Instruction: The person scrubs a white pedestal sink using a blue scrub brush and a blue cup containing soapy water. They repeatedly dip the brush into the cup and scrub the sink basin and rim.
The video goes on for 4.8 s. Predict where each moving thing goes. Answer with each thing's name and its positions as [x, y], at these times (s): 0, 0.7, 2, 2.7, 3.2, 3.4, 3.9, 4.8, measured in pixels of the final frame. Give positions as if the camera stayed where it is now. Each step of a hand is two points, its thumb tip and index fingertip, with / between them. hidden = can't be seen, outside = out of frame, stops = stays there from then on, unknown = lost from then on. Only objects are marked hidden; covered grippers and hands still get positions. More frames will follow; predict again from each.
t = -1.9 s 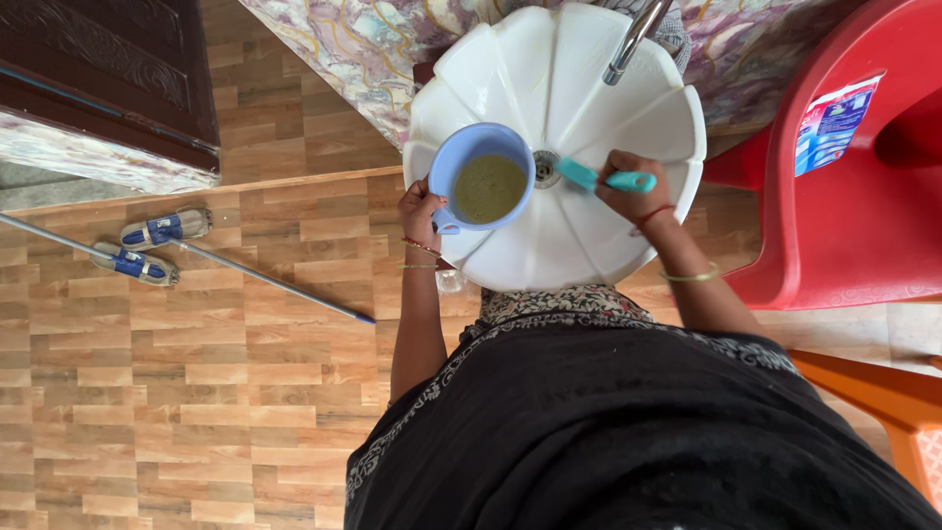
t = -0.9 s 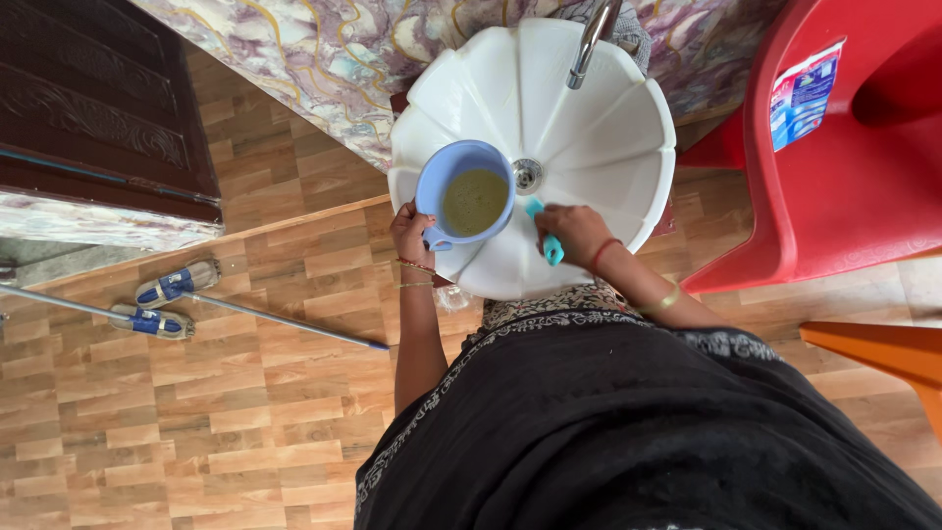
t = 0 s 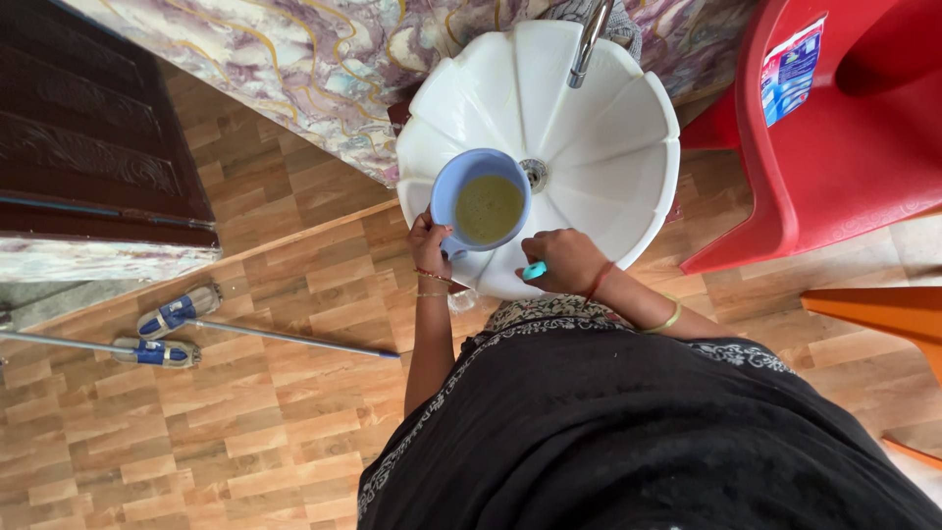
teal scrub brush: [533, 268] [535, 232] [530, 243] [548, 222] [537, 224] [539, 206] [537, 211] [563, 243]
left hand: [446, 226]/[441, 209] [445, 228]/[439, 225] [444, 227]/[438, 223] [445, 225]/[438, 225] [446, 225]/[439, 227] [448, 226]/[442, 224] [450, 229]/[443, 226] [453, 232]/[446, 231]
right hand: [526, 267]/[540, 258] [528, 240]/[533, 231] [531, 252]/[538, 245] [542, 233]/[549, 227] [533, 226]/[535, 226] [532, 212]/[539, 208] [533, 214]/[533, 204] [546, 247]/[565, 245]

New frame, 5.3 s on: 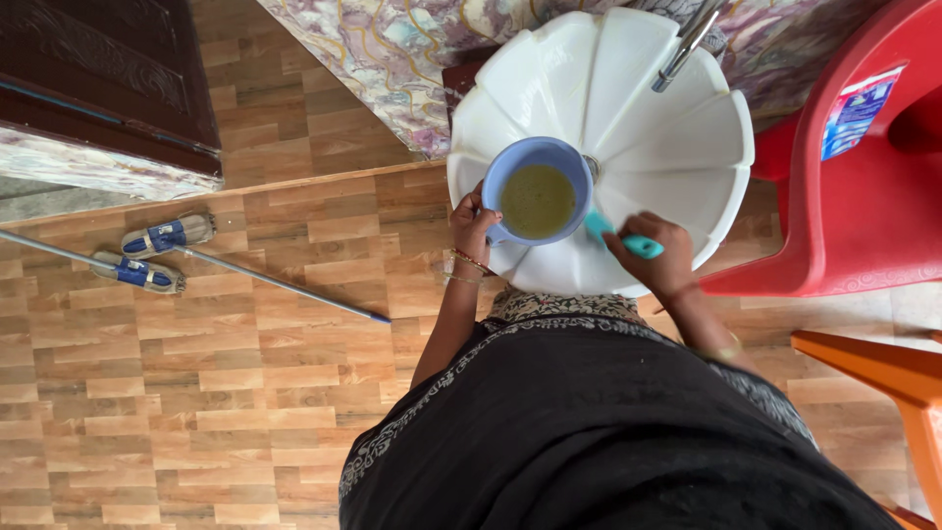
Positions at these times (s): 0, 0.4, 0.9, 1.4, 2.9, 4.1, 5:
teal scrub brush: [621, 237] [621, 243] [622, 234] [612, 230] [619, 206] [601, 242] [601, 209]
right hand: [605, 234]/[623, 239] [602, 252]/[625, 251] [605, 236]/[624, 240] [588, 236]/[608, 234] [605, 198]/[615, 203] [588, 251]/[602, 249] [586, 213]/[599, 210]

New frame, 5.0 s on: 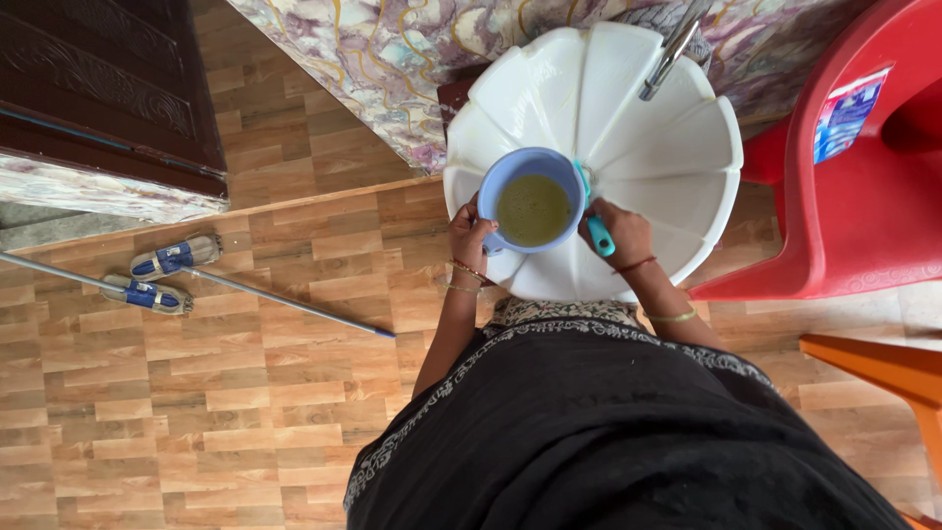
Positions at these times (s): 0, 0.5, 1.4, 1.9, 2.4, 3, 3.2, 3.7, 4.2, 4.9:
teal scrub brush: [592, 213] [587, 225] [594, 231] [591, 234] [612, 232] [614, 220] [603, 208] [598, 217] [601, 219] [597, 231]
right hand: [577, 218]/[590, 214] [576, 234]/[585, 218] [586, 236]/[592, 230] [592, 247]/[592, 240] [612, 247]/[614, 238] [604, 229]/[610, 219] [592, 215]/[596, 206] [587, 219]/[592, 212] [592, 220]/[596, 214] [592, 229]/[592, 226]

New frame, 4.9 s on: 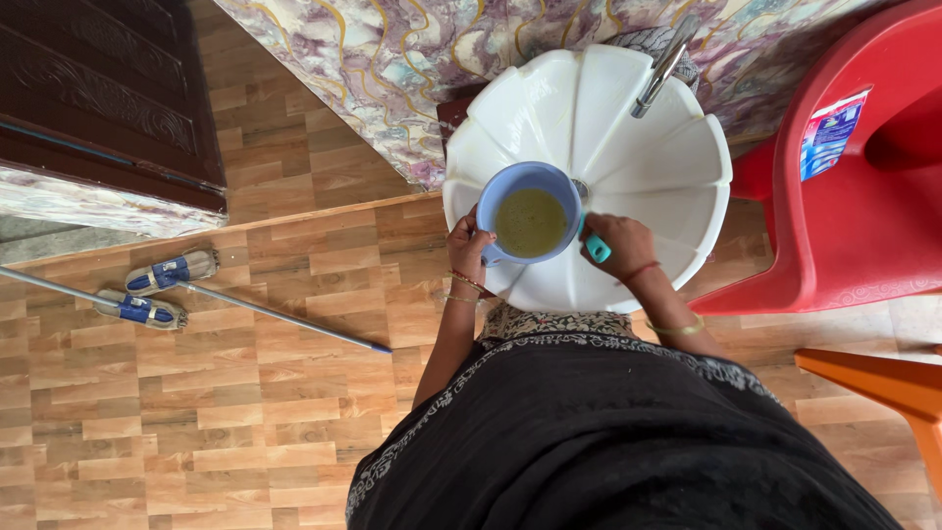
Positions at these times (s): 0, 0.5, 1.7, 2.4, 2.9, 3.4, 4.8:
blue plastic cup: [528, 212] [530, 213] [526, 211] [528, 210] [526, 209] [527, 212] [460, 216]
teal scrub brush: [590, 240] [599, 225] [667, 225] [644, 202] [666, 145] [657, 147] [530, 145]
left hand: [489, 234]/[484, 230] [491, 234]/[490, 219] [488, 233]/[483, 228] [487, 233]/[481, 229] [487, 232]/[479, 229] [487, 234]/[482, 229] [428, 255]/[418, 254]
right hand: [586, 238]/[586, 236] [587, 232]/[594, 223] [662, 237]/[662, 227] [640, 207]/[646, 203] [668, 147]/[669, 150] [660, 146]/[662, 147] [527, 156]/[531, 146]

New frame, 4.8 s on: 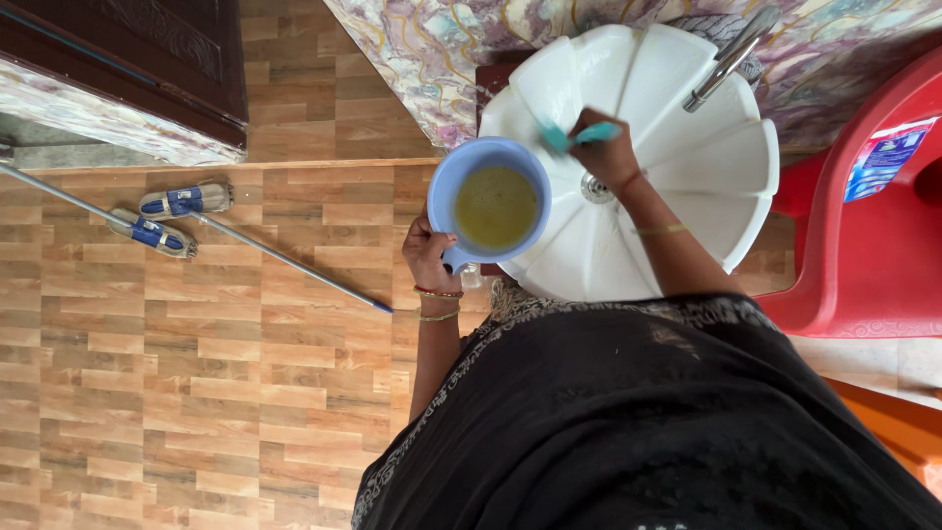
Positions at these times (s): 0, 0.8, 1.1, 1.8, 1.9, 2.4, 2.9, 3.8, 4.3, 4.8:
blue plastic cup: [489, 200] [498, 214] [497, 216] [502, 218] [500, 218] [499, 218] [501, 219] [501, 216] [528, 212] [532, 216]
teal scrub brush: [574, 137] [616, 92] [636, 85] [552, 164] [572, 156] [589, 213] [596, 237] [598, 256] [611, 267] [616, 270]
left hand: [449, 235]/[439, 233] [456, 249]/[446, 248] [456, 250]/[447, 247] [461, 253]/[453, 252] [460, 252]/[451, 252] [457, 253]/[450, 252] [458, 254]/[449, 252] [456, 251]/[450, 248] [480, 241]/[473, 237] [488, 238]/[487, 227]
right hand: [568, 148]/[575, 138] [592, 94]/[609, 95] [620, 92]/[634, 94] [552, 165]/[562, 165] [565, 167]/[574, 165] [571, 214]/[578, 211] [577, 231]/[585, 233] [586, 259]/[596, 263] [605, 271]/[613, 267] [613, 281]/[621, 275]

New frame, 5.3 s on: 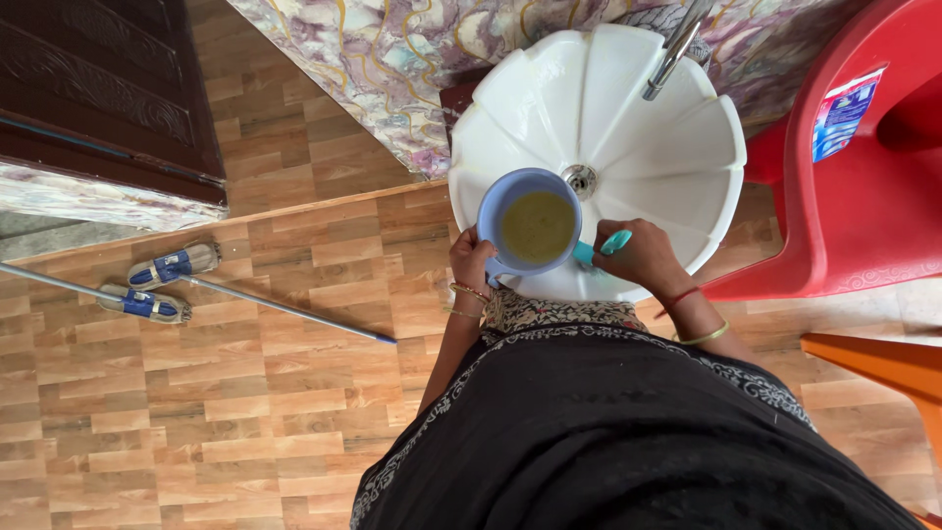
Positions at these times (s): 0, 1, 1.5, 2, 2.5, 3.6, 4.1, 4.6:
teal scrub brush: [601, 247] [613, 239] [632, 228] [660, 200] [624, 191] [617, 187] [614, 186] [609, 201]
right hand: [597, 256]/[605, 251] [607, 247]/[616, 241] [622, 236]/[632, 229] [648, 207]/[652, 200] [613, 200]/[619, 194] [603, 197]/[611, 191] [603, 192]/[612, 186] [598, 203]/[608, 200]

